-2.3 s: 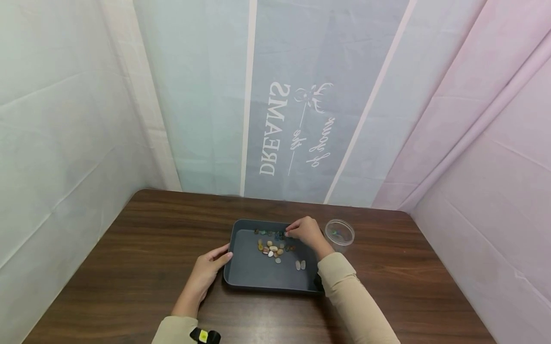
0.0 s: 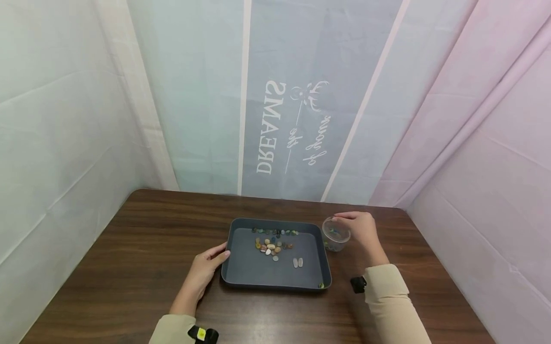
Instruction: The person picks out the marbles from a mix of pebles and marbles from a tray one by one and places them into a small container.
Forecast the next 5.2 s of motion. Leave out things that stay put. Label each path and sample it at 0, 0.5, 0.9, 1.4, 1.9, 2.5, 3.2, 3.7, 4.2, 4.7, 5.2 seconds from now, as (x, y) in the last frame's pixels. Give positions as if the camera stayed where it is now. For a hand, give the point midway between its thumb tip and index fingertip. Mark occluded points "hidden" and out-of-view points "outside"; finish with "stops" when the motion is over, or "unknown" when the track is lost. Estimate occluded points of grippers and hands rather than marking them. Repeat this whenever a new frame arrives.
right hand: (340, 219) (346, 223) (346, 223) (347, 224) (344, 222) (325, 213) (300, 217) (294, 226) (292, 238) (290, 243) (286, 247)

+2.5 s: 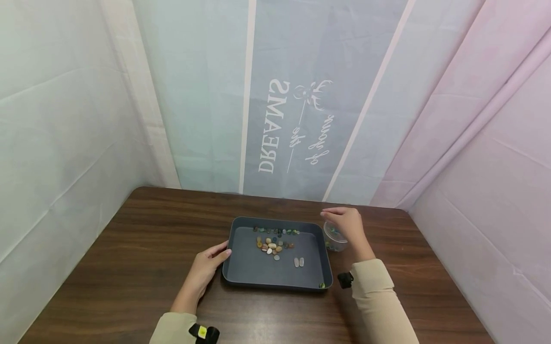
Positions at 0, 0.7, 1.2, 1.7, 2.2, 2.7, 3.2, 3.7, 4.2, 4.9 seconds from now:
olive green glass marble: (286, 246) (286, 246) (286, 246) (286, 246) (286, 246) (286, 246) (284, 247) (293, 226) (321, 220) (339, 224)
right hand: (327, 213) (302, 217) (296, 225) (294, 237) (291, 243) (288, 247) (286, 248) (297, 228) (326, 220) (345, 225)

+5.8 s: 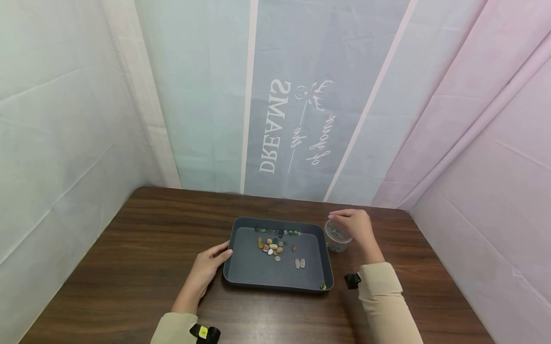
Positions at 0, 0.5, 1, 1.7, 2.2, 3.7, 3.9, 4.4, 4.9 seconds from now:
dark blue glass marble: (276, 240) (276, 240) (276, 240) (276, 240) (276, 240) (298, 221) (310, 218) (330, 217) (342, 224)
right hand: (335, 216) (319, 215) (302, 217) (284, 230) (279, 237) (301, 221) (314, 217) (335, 217) (347, 223)

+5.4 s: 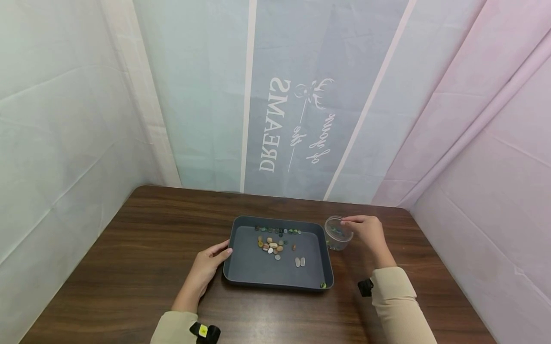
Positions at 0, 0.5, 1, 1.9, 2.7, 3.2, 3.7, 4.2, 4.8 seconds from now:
bright green glass marble: (296, 231) (296, 231) (296, 231) (296, 231) (296, 231) (294, 232) (293, 232) (300, 221) (327, 216)
right hand: (348, 222) (343, 223) (332, 214) (300, 219) (299, 232) (297, 236) (296, 234) (305, 221) (333, 215)

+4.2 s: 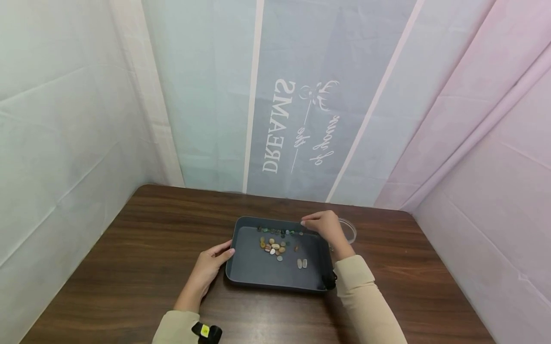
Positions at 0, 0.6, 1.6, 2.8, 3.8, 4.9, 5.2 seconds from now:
bright green glass marble: (303, 223) (330, 218) (343, 226) hidden hidden hidden hidden
right hand: (307, 222) (336, 217) (349, 226) (334, 217) (304, 218) (297, 234) (294, 236)

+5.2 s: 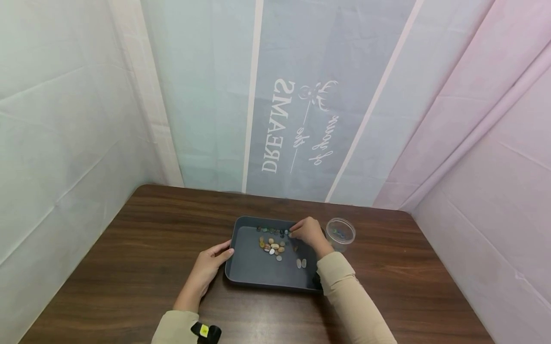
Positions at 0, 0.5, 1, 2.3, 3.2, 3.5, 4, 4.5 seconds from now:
pale teal glass marble: (290, 233) (288, 234) (287, 234) (322, 218) (342, 226) hidden hidden hidden
right hand: (294, 236) (292, 238) (291, 238) (327, 218) (349, 225) (350, 224) (349, 221) (330, 215)

